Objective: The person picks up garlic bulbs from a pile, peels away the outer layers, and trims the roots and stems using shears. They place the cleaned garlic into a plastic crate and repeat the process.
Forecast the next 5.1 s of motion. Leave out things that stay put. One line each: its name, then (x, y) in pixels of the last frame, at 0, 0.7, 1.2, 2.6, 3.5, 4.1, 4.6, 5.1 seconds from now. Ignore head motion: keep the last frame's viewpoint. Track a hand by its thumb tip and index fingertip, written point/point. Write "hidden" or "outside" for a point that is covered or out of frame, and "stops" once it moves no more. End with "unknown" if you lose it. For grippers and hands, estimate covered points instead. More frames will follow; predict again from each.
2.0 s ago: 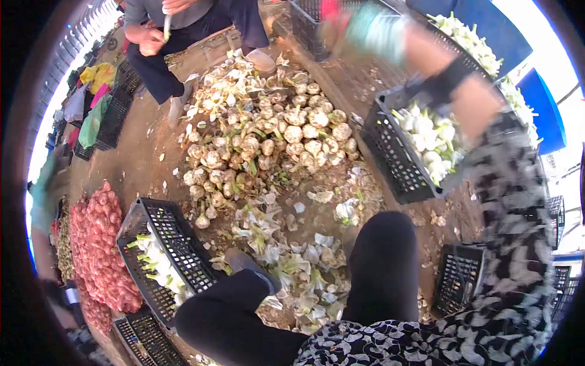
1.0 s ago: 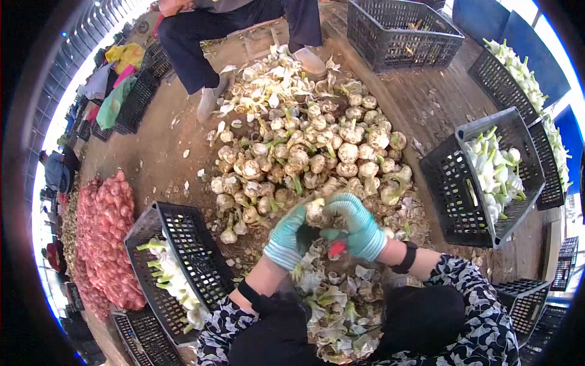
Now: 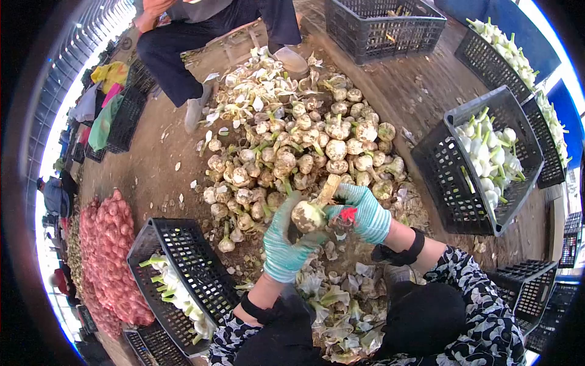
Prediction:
small red-handled cutter: (346, 217) (351, 210) (350, 226) (354, 214) (339, 213) (334, 234) (325, 239) (323, 249)
garlic bulb: (308, 216) (318, 216) (318, 231) (307, 230) (315, 231) (304, 234) stops
left hand: (323, 230)/(300, 197) (323, 223)/(305, 196) (311, 225)/(324, 218) (317, 246)/(304, 208) (320, 249)/(312, 208) (295, 224)/(295, 211) (288, 210)/(297, 215) (282, 208)/(296, 217)
right hand: (329, 211)/(321, 200) (336, 204)/(333, 196) (336, 220)/(330, 209) (334, 219)/(328, 211) (334, 216)/(328, 207) (319, 225)/(316, 217) (314, 233)/(314, 225) (314, 235)/(310, 223)

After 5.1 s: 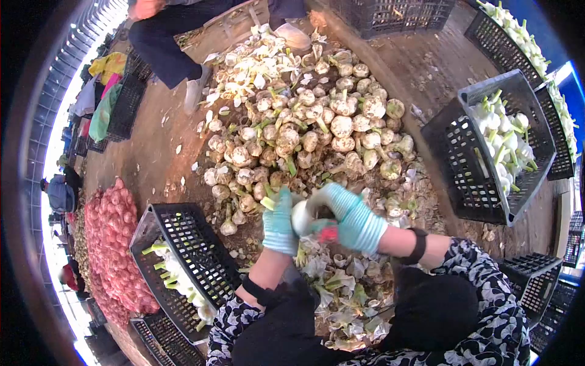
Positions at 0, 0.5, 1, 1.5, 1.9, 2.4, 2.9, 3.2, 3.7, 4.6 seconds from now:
small red-handled cutter: (326, 234) (296, 159) (329, 167) (333, 188) (335, 199) (347, 183) (343, 215) (347, 198) (332, 221) (335, 222)
garlic bulb: (303, 217) (167, 305) hidden hidden hidden hidden hidden hidden hidden hidden
garlic bulb: hidden hidden (298, 198) (301, 192) (305, 197) (310, 204) (309, 210) (315, 212) (313, 211) (310, 212)
left hand: (283, 189)/(299, 199) (216, 198)/(247, 192) (272, 186)/(303, 183) (307, 201)/(293, 178) (287, 190)/(301, 177) (298, 200)/(307, 182) (324, 227)/(310, 189) (323, 225)/(314, 187) (319, 227)/(309, 189) (315, 226)/(305, 192)
right hand: (318, 219)/(313, 205) (304, 150)/(299, 121) (309, 174)/(297, 165) (326, 168)/(319, 169) (323, 193)/(321, 175) (331, 186)/(324, 180) (342, 208)/(333, 195) (326, 206)/(323, 192) (325, 210)/(334, 197) (333, 209)/(331, 200)

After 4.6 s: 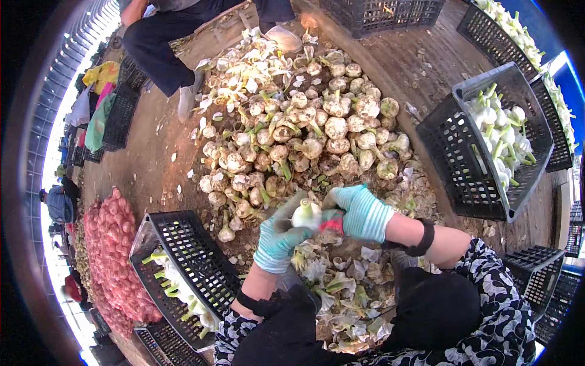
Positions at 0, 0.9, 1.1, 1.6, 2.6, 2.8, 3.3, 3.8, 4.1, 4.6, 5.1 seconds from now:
small red-handled cutter: (331, 227) (331, 229) (323, 233) (324, 229) (366, 151) (383, 157) (391, 152) (361, 202) (331, 237) (345, 195) (340, 195)
garlic bulb: (306, 217) (300, 222) (298, 224) (291, 227) (296, 245) (296, 244) (273, 243) (157, 283) stops
garlic bulb: hidden hidden hidden hidden (355, 160) (367, 163) (358, 170) (319, 211) (301, 220) (307, 207) (295, 211)
left hand: (311, 232)/(299, 197) (277, 205)/(299, 186) (271, 198)/(293, 190) (279, 206)/(290, 192) (237, 234)/(229, 227) (298, 248)/(281, 227) (256, 252)/(253, 239) (266, 231)/(291, 224) (285, 210)/(298, 197) (324, 226)/(293, 184) (317, 237)/(272, 186)
right hand: (329, 214)/(326, 205) (311, 223)/(310, 214) (311, 229)/(310, 220) (312, 219)/(299, 199) (364, 152)/(364, 139) (378, 154)/(375, 154) (383, 155)/(368, 155) (331, 223)/(317, 183) (313, 230)/(302, 199) (331, 185)/(318, 185) (343, 156)/(317, 177)

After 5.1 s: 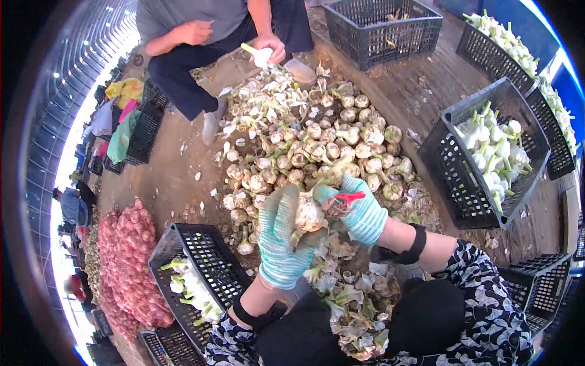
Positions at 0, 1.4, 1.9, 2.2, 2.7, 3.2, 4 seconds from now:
small red-handled cutter: (343, 202) hidden outside outside outside outside (336, 282)
garlic bulb: (308, 213) hidden outside outside outside outside (268, 319)

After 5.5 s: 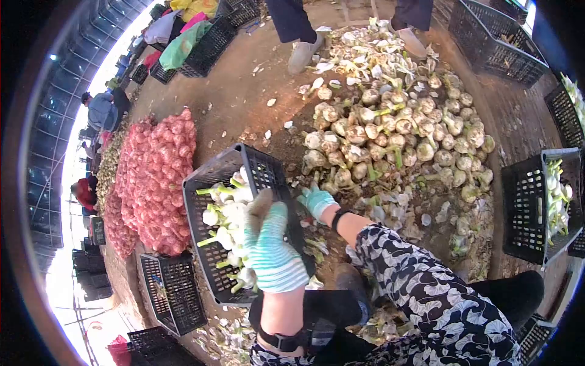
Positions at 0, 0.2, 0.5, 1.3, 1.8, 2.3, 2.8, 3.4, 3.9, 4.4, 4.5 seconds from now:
small red-handled cutter: hidden (327, 189) (354, 243) (459, 244) (460, 230) (471, 236) (456, 249) (471, 264) (485, 264) (419, 264) (439, 276)
garlic bulb: hidden (318, 190) (342, 197) (410, 257) (406, 237) (435, 257) (423, 246) (431, 263) (455, 270) (374, 268) (379, 259)
left hand: (278, 208)/(270, 194) (282, 200)/(274, 188) (321, 197)/(329, 189) (418, 263)/(402, 227) (386, 234)/(393, 199) (445, 271)/(428, 221) (403, 217)/(418, 210) (452, 281)/(434, 215) (459, 266)/(462, 238) (357, 240)/(371, 239) (363, 219)/(379, 218)
right hand: (318, 211)/(303, 196) (327, 182)/(322, 181) (351, 217)/(360, 191) (439, 227)/(436, 208) (444, 221)/(433, 210) (453, 232)/(460, 240) (469, 213)/(453, 204) (484, 240)/(470, 230) (479, 256)/(470, 213) (429, 253)/(426, 223) (432, 272)/(444, 224)

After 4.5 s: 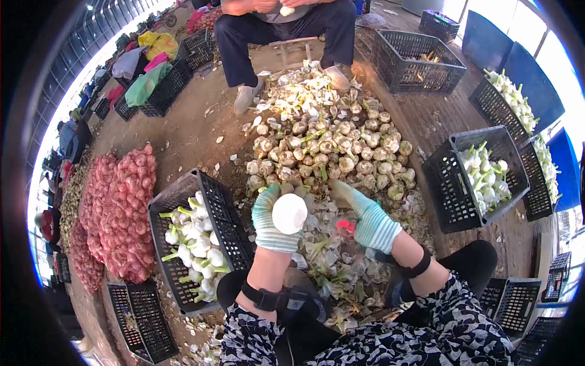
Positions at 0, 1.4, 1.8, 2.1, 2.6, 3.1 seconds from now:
small red-handled cutter: (345, 227) (310, 198) (342, 194) (341, 199) (328, 213) (344, 212)
garlic bulb: hidden (282, 194) (301, 196) (306, 199) (302, 201) (310, 198)
left hand: (273, 186)/(283, 184) (253, 194)/(258, 191) (310, 204)/(286, 179) (321, 212)/(296, 182) (305, 208)/(297, 187) (317, 203)/(302, 176)
right hand: (339, 226)/(334, 186) (291, 194)/(282, 182) (327, 179)/(313, 176) (328, 186)/(319, 178) (320, 200)/(320, 193) (331, 205)/(335, 183)

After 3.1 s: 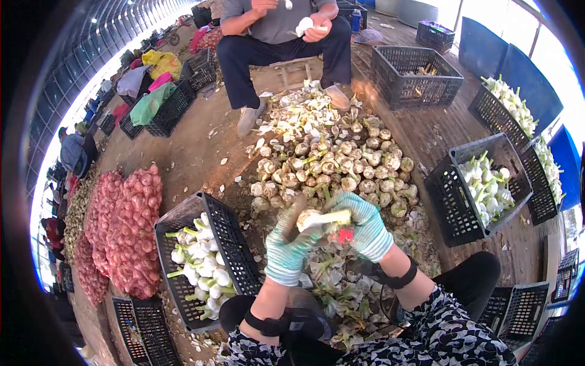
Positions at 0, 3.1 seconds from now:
small red-handled cutter: (343, 235) (416, 217)
garlic bulb: (310, 222) (397, 207)
left hand: (317, 228)/(302, 202) (345, 219)/(341, 208)
right hand: (330, 228)/(334, 208) (412, 203)/(396, 198)

